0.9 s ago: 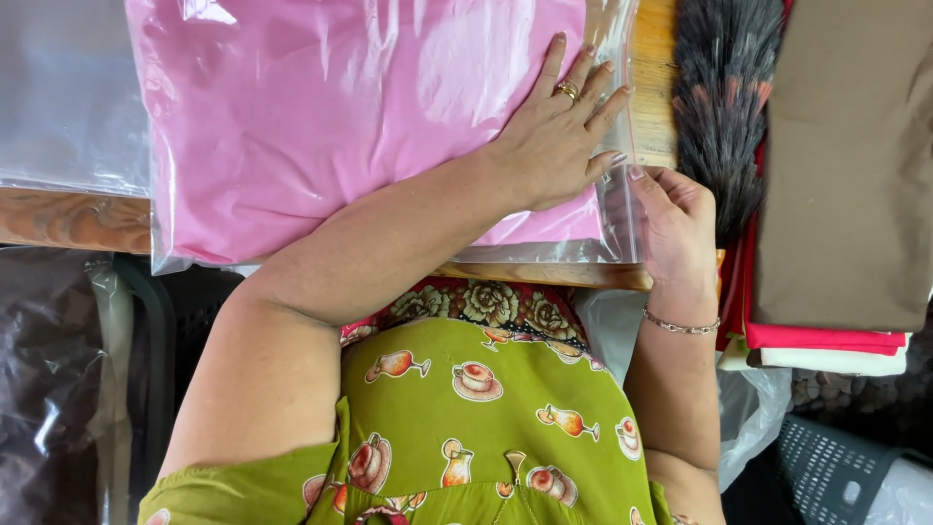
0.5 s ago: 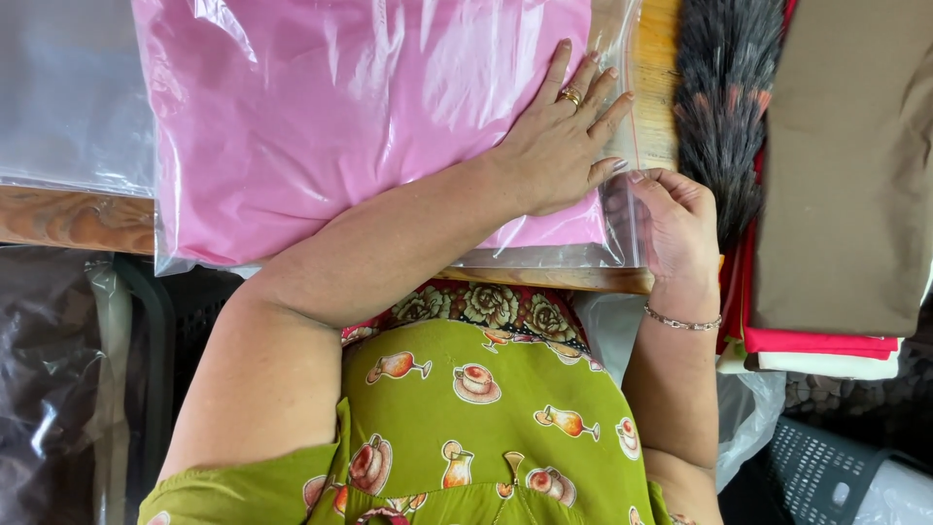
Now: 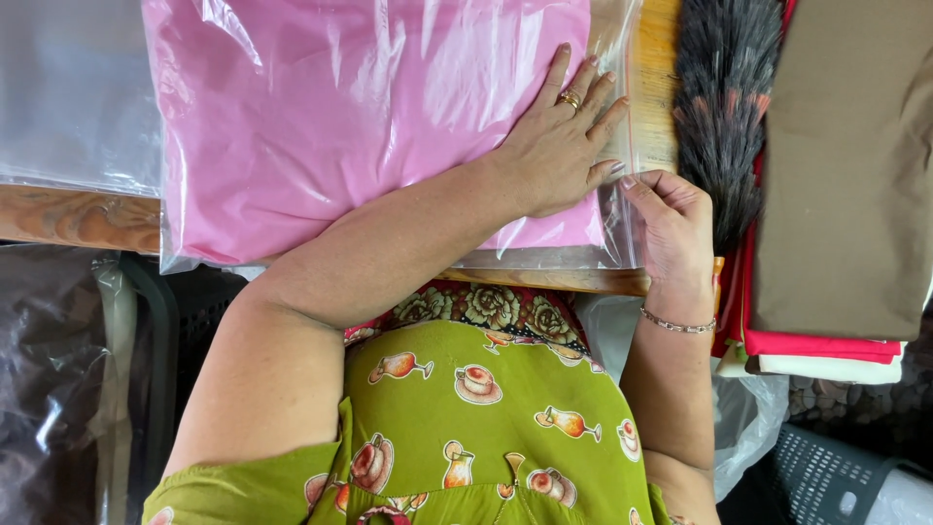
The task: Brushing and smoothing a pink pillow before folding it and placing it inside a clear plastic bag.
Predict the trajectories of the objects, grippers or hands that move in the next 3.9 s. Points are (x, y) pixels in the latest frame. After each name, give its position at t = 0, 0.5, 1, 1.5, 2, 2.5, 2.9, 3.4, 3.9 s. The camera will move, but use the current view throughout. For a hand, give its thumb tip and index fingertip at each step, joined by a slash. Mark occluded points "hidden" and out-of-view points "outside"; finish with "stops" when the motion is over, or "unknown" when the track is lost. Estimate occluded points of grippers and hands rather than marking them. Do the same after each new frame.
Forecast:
left hand: (625, 169)/(630, 101) (622, 170)/(631, 101) (622, 178)/(635, 115) (620, 177)/(632, 113) (622, 179)/(635, 107) (622, 179)/(636, 107) (622, 180)/(640, 106) (628, 170)/(644, 99) (620, 166)/(616, 119)
right hand: (624, 182)/(626, 182) (619, 185)/(618, 186) (623, 182)/(619, 187) (628, 180)/(617, 195) (623, 165)/(622, 174) (625, 163)/(624, 169) (628, 147)/(621, 158) (632, 145)/(627, 148) (628, 137)/(630, 148)

